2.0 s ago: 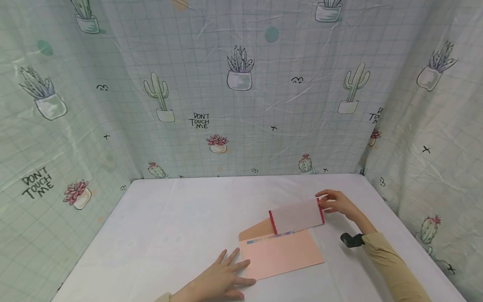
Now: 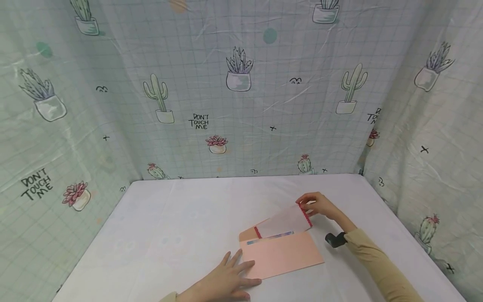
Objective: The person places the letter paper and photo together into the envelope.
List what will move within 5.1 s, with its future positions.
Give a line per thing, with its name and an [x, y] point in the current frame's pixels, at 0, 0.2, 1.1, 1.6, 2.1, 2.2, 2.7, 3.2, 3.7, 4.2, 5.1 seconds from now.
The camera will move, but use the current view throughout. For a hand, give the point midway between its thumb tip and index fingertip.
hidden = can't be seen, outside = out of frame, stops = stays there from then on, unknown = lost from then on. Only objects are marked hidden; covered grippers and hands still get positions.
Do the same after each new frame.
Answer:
white letter paper with red edges: [284, 223] [282, 224] [274, 227] [274, 227] [274, 227] [275, 227] [273, 229] [274, 230] [274, 231] [273, 233] [270, 233]
right hand: [298, 205] [296, 207] [291, 211] [290, 213] [291, 213] [290, 213] [292, 218] [293, 220] [293, 223] [292, 227] [276, 230]

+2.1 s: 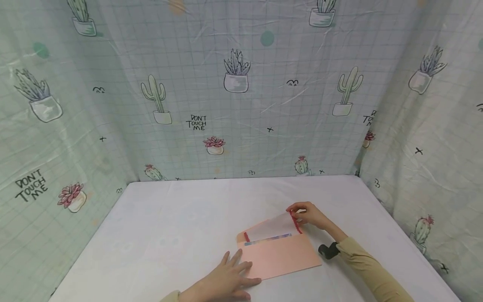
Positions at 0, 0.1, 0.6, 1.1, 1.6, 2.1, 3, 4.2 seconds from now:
white letter paper with red edges: [272, 228] [272, 228] [271, 230] [271, 231] [271, 233] [270, 234] [267, 234] [265, 237]
right hand: [288, 214] [287, 214] [289, 219] [290, 221] [291, 224] [289, 228] [273, 231] [272, 238]

